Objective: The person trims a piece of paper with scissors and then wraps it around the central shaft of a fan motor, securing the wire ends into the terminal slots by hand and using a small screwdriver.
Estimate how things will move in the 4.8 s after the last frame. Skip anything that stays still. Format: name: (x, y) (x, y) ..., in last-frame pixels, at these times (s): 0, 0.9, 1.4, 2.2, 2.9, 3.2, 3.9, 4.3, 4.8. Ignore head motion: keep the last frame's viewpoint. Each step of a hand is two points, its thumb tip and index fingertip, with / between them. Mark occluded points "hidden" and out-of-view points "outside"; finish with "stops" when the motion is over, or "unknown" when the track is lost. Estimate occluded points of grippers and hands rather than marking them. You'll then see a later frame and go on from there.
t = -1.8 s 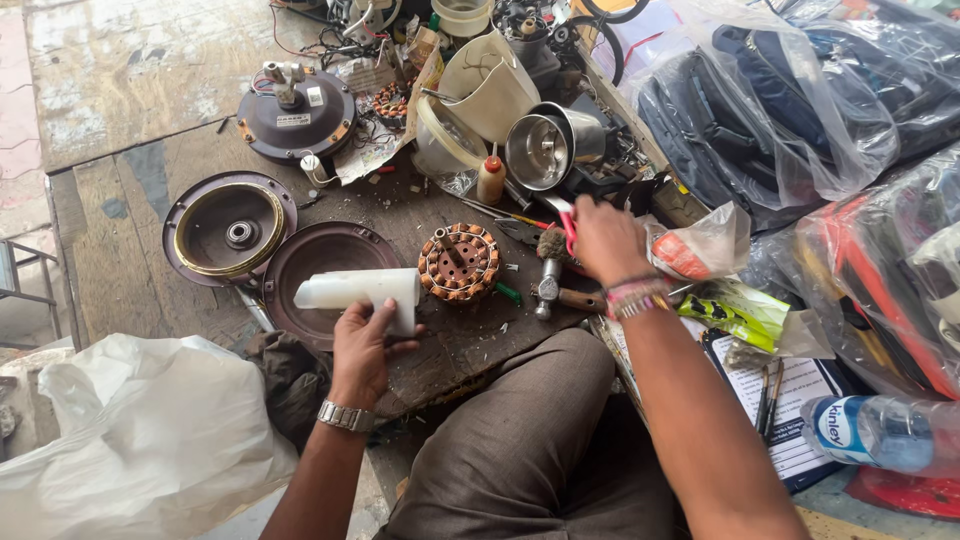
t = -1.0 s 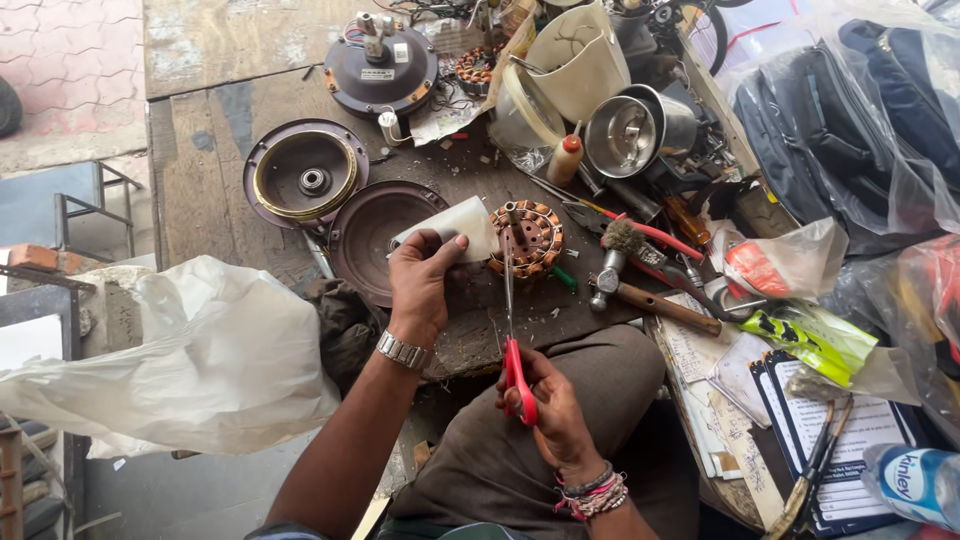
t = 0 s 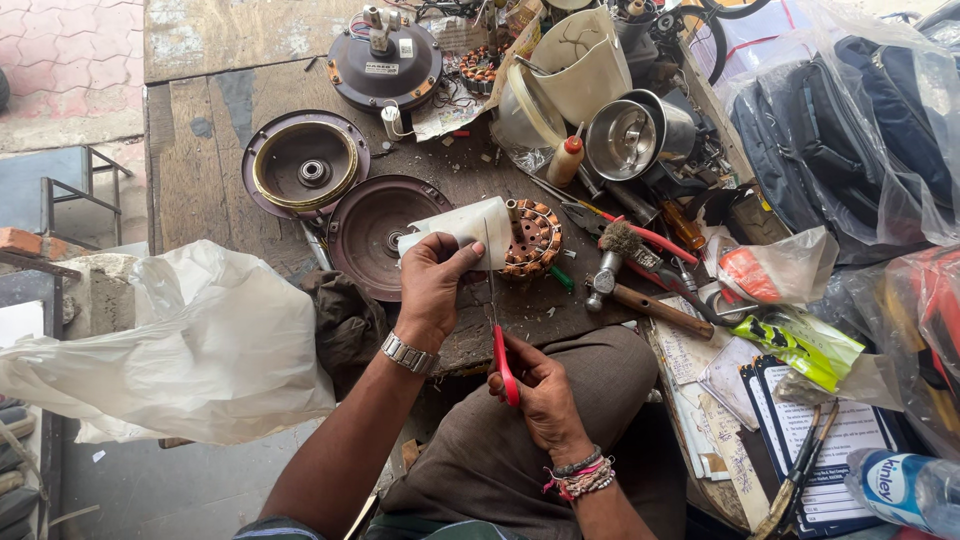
curled white insulation paper sheet: (461, 233) (459, 246) (460, 246) (428, 226) (455, 283) (451, 283) (451, 280) (420, 256) (426, 246)
red-handled scissors: (498, 333) (494, 331) (495, 332) (493, 346) (489, 336) (485, 336) (482, 336) (496, 357) (658, 243)
left hand: (477, 245)/(471, 246) (476, 260)/(470, 258) (480, 266)/(472, 265) (446, 243)/(444, 211) (464, 269)/(459, 218) (459, 270)/(453, 220) (459, 283)/(446, 215) (402, 233)/(360, 176) (476, 268)/(469, 242)
right hand: (498, 384)/(499, 334) (488, 380)/(495, 335) (490, 381)/(494, 336) (512, 389)/(489, 353) (507, 378)/(492, 341) (501, 378)/(489, 341) (495, 378)/(484, 341) (508, 410)/(495, 344) (666, 276)/(666, 260)

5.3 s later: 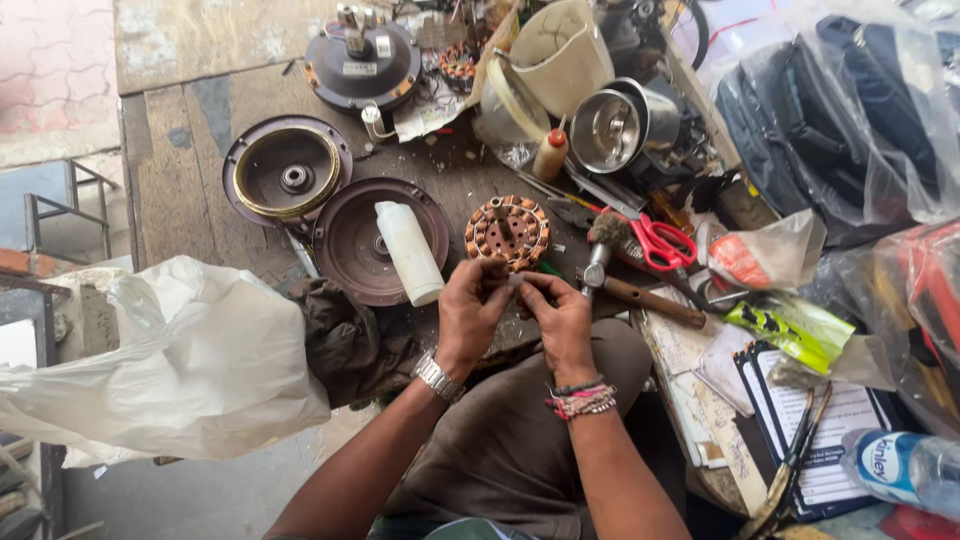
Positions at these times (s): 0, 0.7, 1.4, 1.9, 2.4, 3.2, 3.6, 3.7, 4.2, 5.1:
left hand: (509, 286)/(502, 263) (504, 289)/(507, 285) (503, 288)/(502, 280) (503, 285)/(501, 280) (502, 288)/(504, 278) (505, 281)/(505, 288) (504, 279)/(504, 288) (504, 280)/(504, 287) (508, 288)/(509, 288) (507, 288)/(501, 284)

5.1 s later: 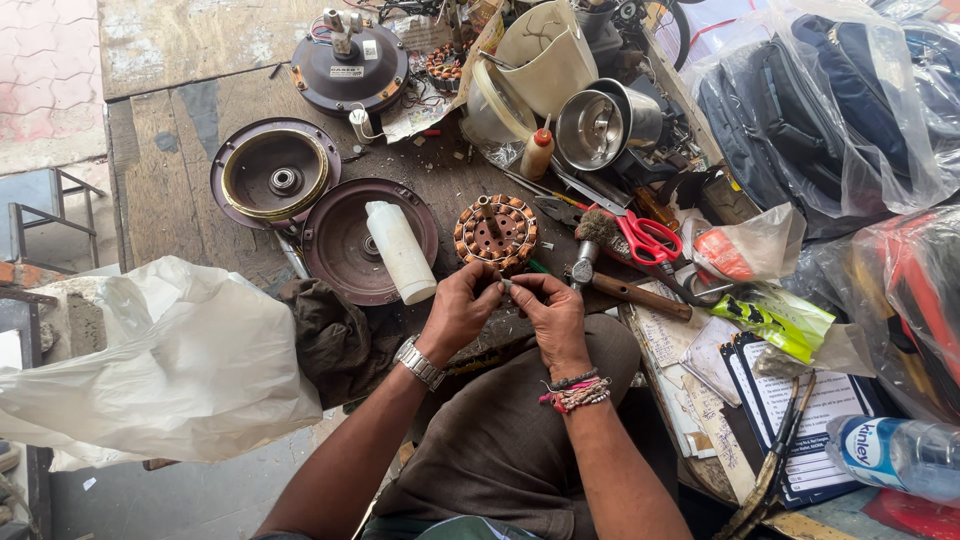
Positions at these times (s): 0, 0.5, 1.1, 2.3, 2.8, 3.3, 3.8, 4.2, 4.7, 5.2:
red-handled scissors: (633, 226) (633, 226) (631, 226) (517, 312) (511, 311) (511, 309) (515, 311) (515, 309) (628, 237) (606, 212)
small white paper piece: (506, 283) (506, 284) (501, 273) (505, 241) (500, 237) (498, 235) (508, 247) (507, 252) (496, 280) (509, 281)
left hand: (502, 287)/(496, 282) (500, 280)/(498, 279) (495, 271)/(499, 268) (496, 236)/(500, 232) (491, 235)/(493, 226) (489, 232)/(492, 225) (501, 245)/(503, 240) (500, 251)/(501, 244) (491, 278)/(492, 276) (503, 278)/(504, 276)
right hand: (514, 288)/(512, 279) (549, 271)/(552, 265) (640, 262)/(650, 241) (520, 362)/(512, 325) (518, 362)/(508, 325) (517, 358)/(508, 325) (518, 358)/(508, 327) (521, 355)/(510, 326) (639, 273)/(643, 257) (530, 278)/(529, 267)

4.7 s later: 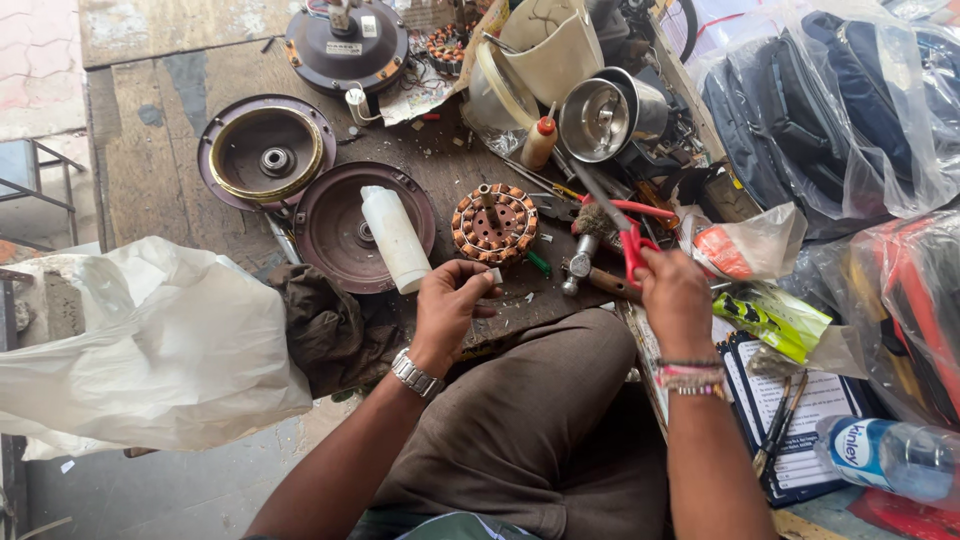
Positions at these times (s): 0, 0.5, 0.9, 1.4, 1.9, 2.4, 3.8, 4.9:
red-handled scissors: (629, 235) (610, 210) stops
small white paper piece: (495, 276) (508, 277) (523, 282) stops
left hand: (489, 274)/(491, 272) (501, 273)/(502, 272) (516, 280)/(518, 278) (517, 282)/(516, 279) (518, 287)/(518, 280) (514, 289)/(517, 282) (519, 274)/(519, 274) (516, 281)/(517, 277)
right hand: (638, 273)/(642, 256) (529, 274)/(528, 263) (534, 285)/(521, 278) (536, 287)/(526, 280) (534, 289)/(526, 281) (524, 289)/(519, 284) stops

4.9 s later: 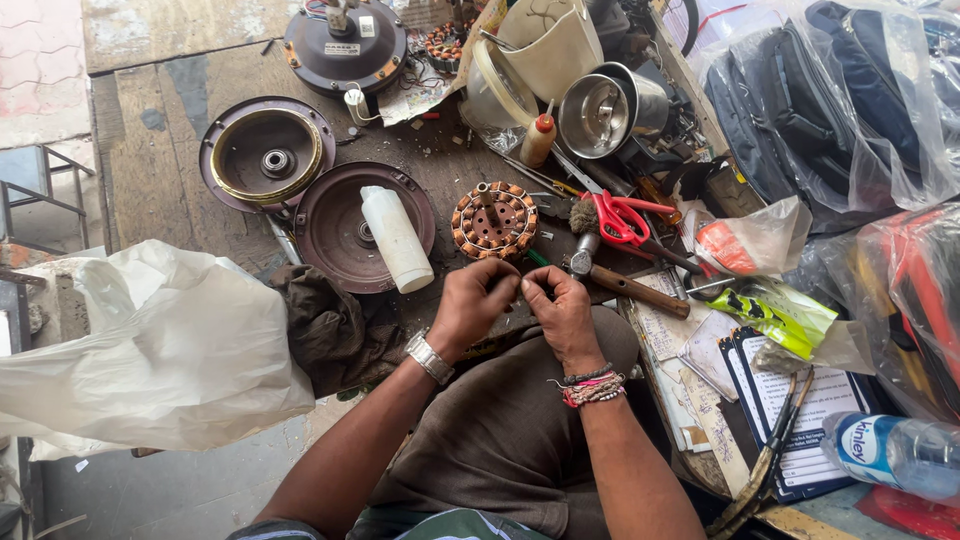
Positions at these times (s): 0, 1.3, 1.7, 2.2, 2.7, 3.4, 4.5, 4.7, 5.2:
small white paper piece: (522, 278) (561, 252) (561, 258) (551, 257) (554, 256) (553, 256) (553, 257) (555, 257) (553, 206)
copper-wound fan stator with shaft: (494, 220) (501, 214) (514, 232) (507, 228) (499, 223) (504, 224) (513, 226) (516, 229) (521, 227)
left hand: (514, 281)/(515, 277) (505, 242)/(495, 217) (514, 248)/(496, 226) (500, 224)/(489, 212) (488, 217)/(465, 166) (489, 213)/(507, 186) (508, 215)/(499, 190) (506, 204)/(501, 192) (512, 211)/(504, 194)
right hand: (523, 282)/(522, 286) (570, 264)/(570, 253) (567, 263)/(569, 252) (556, 266)/(556, 253) (558, 262)/(557, 251) (556, 260)/(556, 251) (559, 262)/(558, 251) (560, 260)/(558, 252) (559, 214)/(562, 207)

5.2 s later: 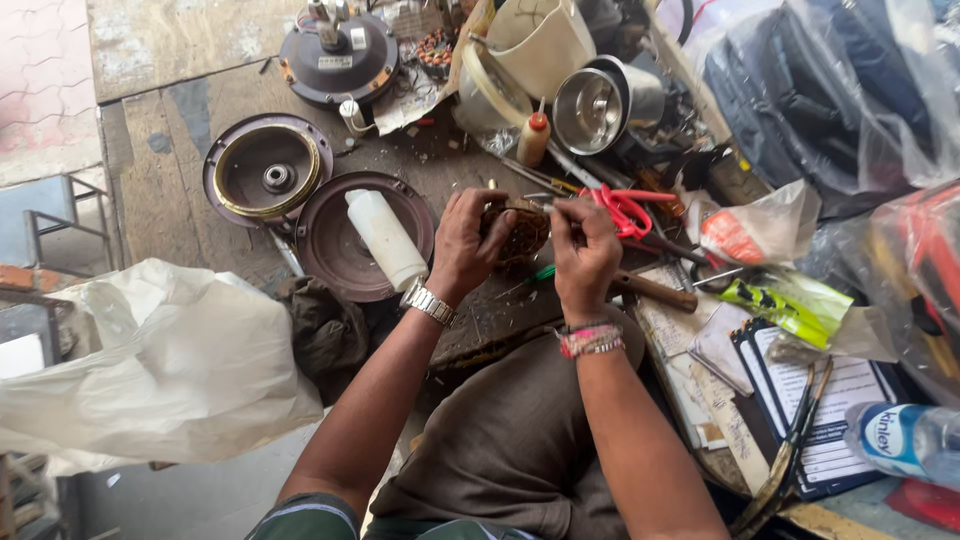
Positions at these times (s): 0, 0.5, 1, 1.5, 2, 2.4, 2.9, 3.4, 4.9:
left hand: (509, 215)/(500, 198) (521, 221)/(512, 194) (522, 220)/(511, 193) (522, 222)/(513, 193) (525, 224)/(518, 197) (528, 226)/(521, 199) stops
right hand: (555, 215)/(559, 209) (545, 211)/(552, 203) (542, 209)/(549, 202) (536, 218)/(538, 207) (538, 219)/(541, 208) stops

